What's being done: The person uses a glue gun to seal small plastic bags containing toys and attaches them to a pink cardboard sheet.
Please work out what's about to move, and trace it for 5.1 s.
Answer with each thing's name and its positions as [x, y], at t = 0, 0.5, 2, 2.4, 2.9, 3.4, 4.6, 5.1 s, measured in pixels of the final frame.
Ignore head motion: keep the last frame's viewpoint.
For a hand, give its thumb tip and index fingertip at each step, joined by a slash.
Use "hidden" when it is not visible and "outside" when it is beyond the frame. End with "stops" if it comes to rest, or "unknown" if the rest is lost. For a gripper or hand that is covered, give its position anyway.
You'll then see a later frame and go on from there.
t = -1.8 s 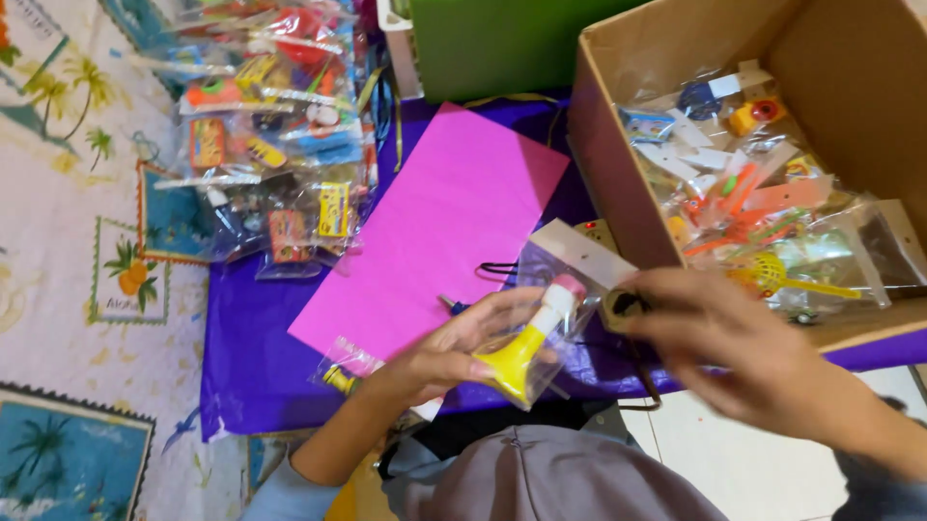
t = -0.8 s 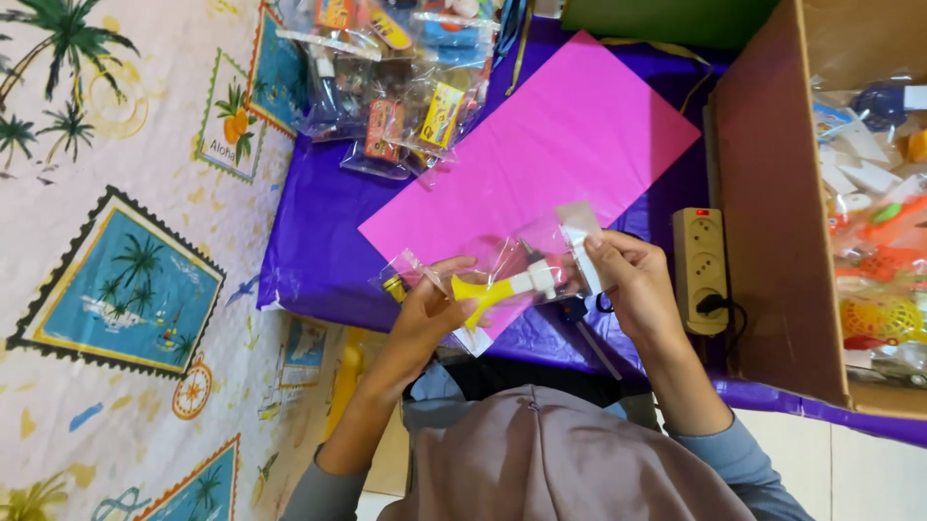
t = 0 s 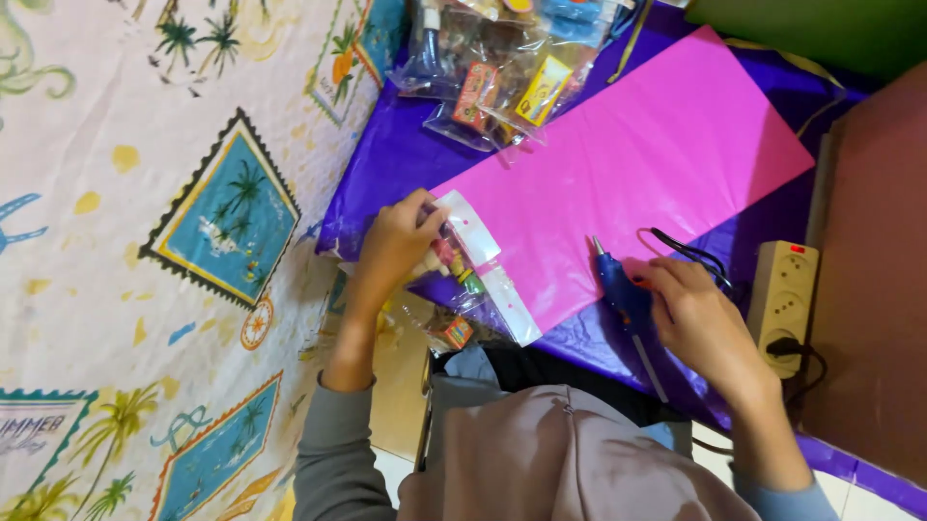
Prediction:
bagged yellow toy trumpet: [435, 249] [413, 249] [351, 236] stops
blue hot glue gun: [621, 289] [610, 283] [493, 188] [491, 189] [488, 188] stops
left hand: [447, 216]/[440, 215] [436, 204]/[419, 196] [426, 205]/[421, 187] [424, 203]/[421, 187] [419, 212]/[414, 186] stops
right hand: [653, 294]/[636, 275] [662, 303]/[631, 263] [492, 210]/[502, 209] [492, 209]/[498, 207] [491, 211]/[498, 209] [486, 210]/[495, 210] [485, 214]/[499, 215] [488, 212]/[504, 217]

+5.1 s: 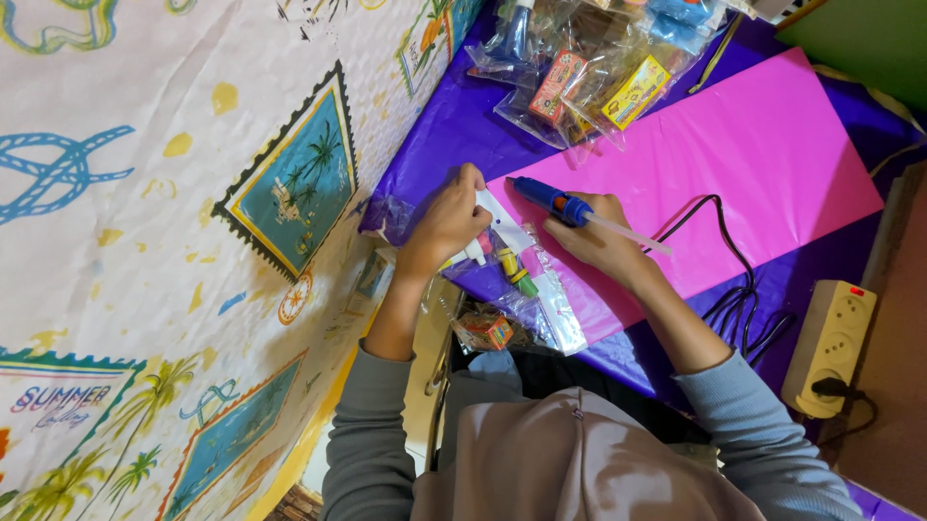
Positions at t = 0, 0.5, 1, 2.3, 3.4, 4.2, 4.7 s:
bagged yellow toy trumpet: [403, 224] [404, 223] [406, 223] [411, 225] [413, 226] [416, 231] [419, 236]
blue hot glue gun: [553, 201] [556, 203] [555, 204] [597, 183] [604, 196] stops
left hand: [479, 212]/[479, 187] [480, 212]/[479, 187] [481, 211]/[479, 187] [489, 201]/[496, 183] [500, 198]/[511, 176] [498, 205]/[510, 184] [499, 212]/[509, 188]
right hand: [548, 221]/[565, 229] [549, 223]/[568, 231] [549, 225]/[572, 234] [587, 213]/[596, 227] [593, 222]/[601, 238] [583, 212]/[593, 238] [582, 218]/[592, 241]

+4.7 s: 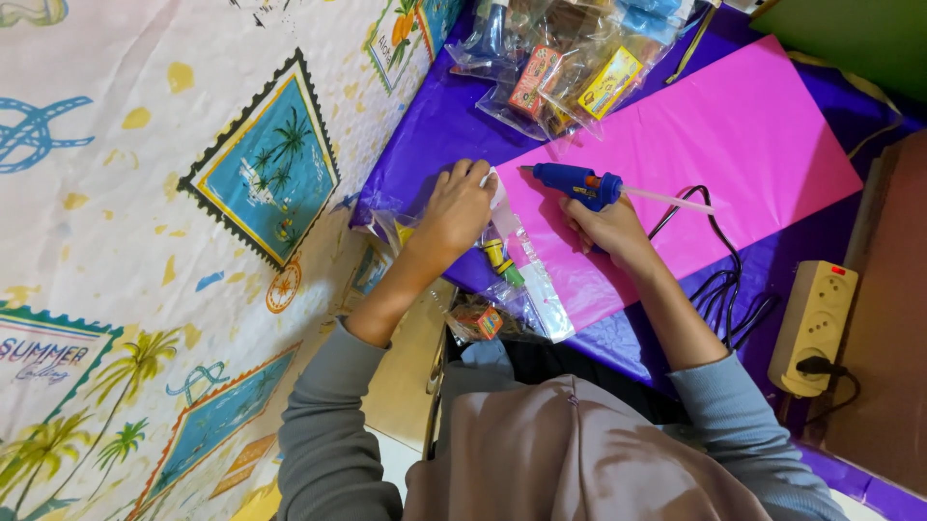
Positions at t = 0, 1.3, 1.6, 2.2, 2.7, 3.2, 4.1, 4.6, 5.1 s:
bagged yellow toy trumpet: [407, 232] [419, 234] [421, 231] [424, 235] [430, 237] [431, 237] [400, 214] stops
blue hot glue gun: [578, 184] [571, 188] [574, 187] [576, 189] [577, 188] [579, 195] [548, 213] [541, 208] [541, 209]
left hand: [484, 206]/[494, 182] [492, 198]/[490, 184] [494, 193]/[492, 181] [513, 212]/[492, 180] [521, 222]/[498, 188] [520, 240]/[506, 202] [487, 171]/[482, 173] stops
right hand: [559, 205]/[570, 228] [553, 213]/[561, 234] [556, 216]/[562, 237] [558, 213]/[567, 235] [559, 212]/[568, 233] [561, 220]/[569, 240] [538, 238]/[547, 235] [535, 231]/[545, 234] [532, 231]/[550, 241]

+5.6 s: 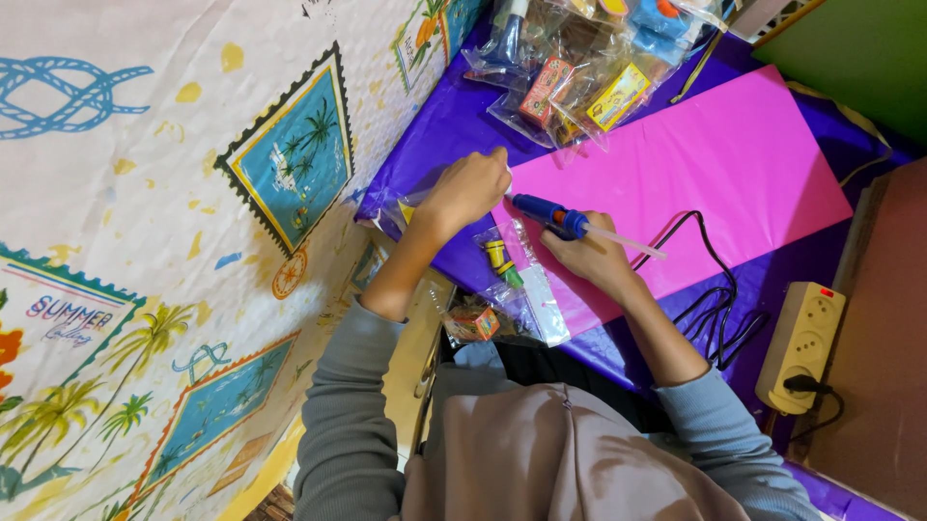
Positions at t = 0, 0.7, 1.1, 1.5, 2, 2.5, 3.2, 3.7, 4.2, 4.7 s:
bagged yellow toy trumpet: [413, 208] [412, 210] [412, 210] [412, 210] [412, 211] [414, 213] [434, 228] stops
blue hot glue gun: [550, 216] [552, 216] [553, 218] [553, 219] [552, 210] [554, 191] [613, 226] [612, 231] stops
left hand: [501, 175]/[495, 174] [501, 176]/[495, 173] [501, 176]/[496, 173] [501, 175]/[496, 173] [502, 176]/[495, 174] [502, 185]/[495, 183] [520, 216]/[513, 214] [502, 223]/[506, 201] [505, 226]/[510, 196] [520, 246]/[511, 205]
right hand: [541, 235]/[559, 248] [544, 239]/[561, 250] [543, 240]/[562, 250] [544, 241]/[564, 252] [539, 239]/[568, 243] [541, 218]/[565, 217] [601, 249]/[609, 259] [595, 252]/[606, 266] [589, 252]/[605, 270] [584, 245]/[596, 265]

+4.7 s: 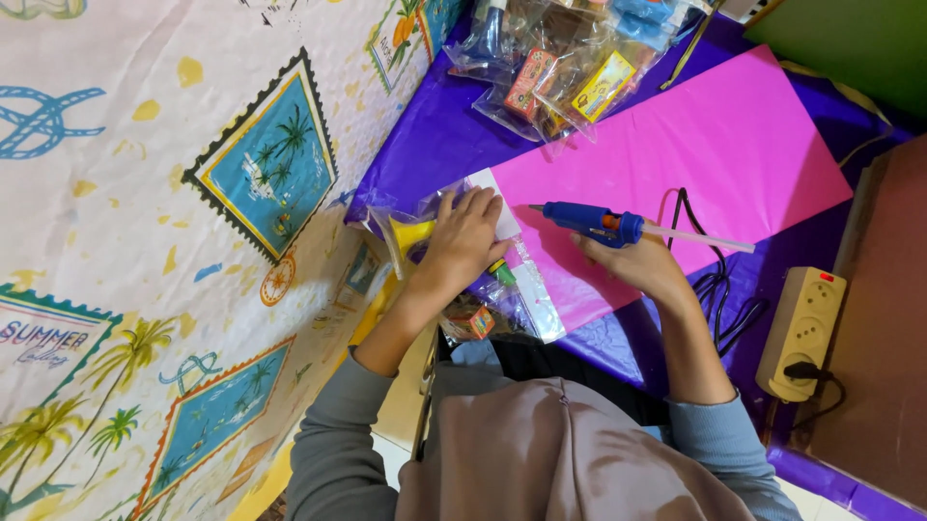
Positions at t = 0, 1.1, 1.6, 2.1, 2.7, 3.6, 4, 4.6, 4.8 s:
blue hot glue gun: [594, 223] [547, 222] [543, 225] [544, 224] [545, 225] [543, 211] [581, 222] [586, 229] [586, 230]
left hand: [510, 241]/[500, 200] [497, 202]/[489, 207] [496, 200]/[488, 207] [496, 200]/[487, 207] [496, 199]/[486, 207] [493, 200]/[486, 207] [500, 215]/[495, 211] [507, 228]/[498, 211] [502, 226]/[501, 211]
right hand: [571, 239]/[584, 258] [537, 242]/[546, 240] [536, 243]/[544, 244] [537, 241]/[552, 249] [539, 243]/[555, 253] [530, 237]/[548, 235] [557, 244]/[574, 242] [567, 245]/[583, 257] [565, 245]/[581, 253]

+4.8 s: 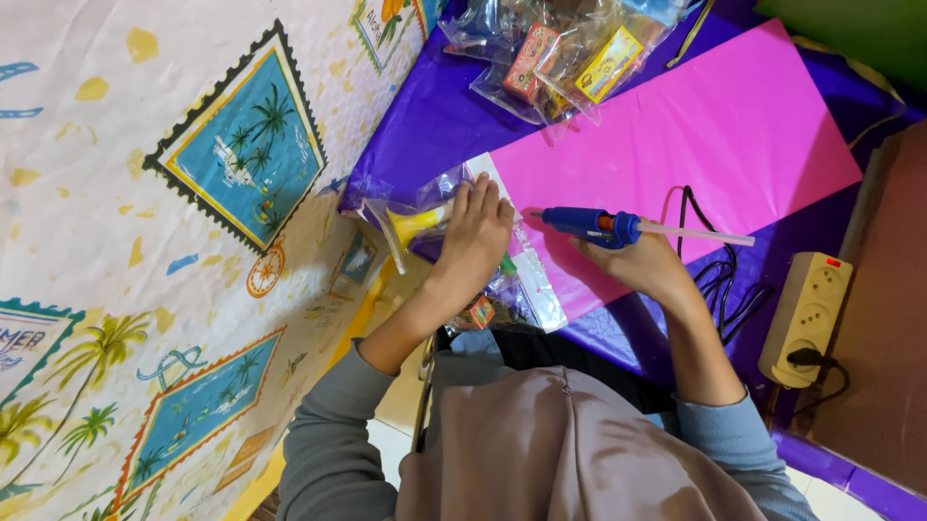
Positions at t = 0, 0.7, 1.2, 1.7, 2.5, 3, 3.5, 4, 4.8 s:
blue hot glue gun: [592, 226] [559, 231] [555, 229] [555, 231] [554, 231] [557, 234] [556, 237] [549, 226] [597, 237]
left hand: [505, 220]/[504, 205] [502, 201]/[495, 206] [502, 199]/[493, 202] [501, 200]/[493, 201] [500, 200]/[493, 200] [501, 200]/[492, 200] [500, 201]/[492, 199] [497, 206]/[492, 199] [497, 228]/[501, 216]
right hand: [571, 241]/[587, 249] [543, 250]/[556, 250] [545, 244]/[556, 248] [543, 245]/[559, 255] [547, 246]/[563, 257] [549, 250]/[565, 262] [551, 254]/[565, 262] [543, 253]/[565, 253] [580, 259]/[599, 260]

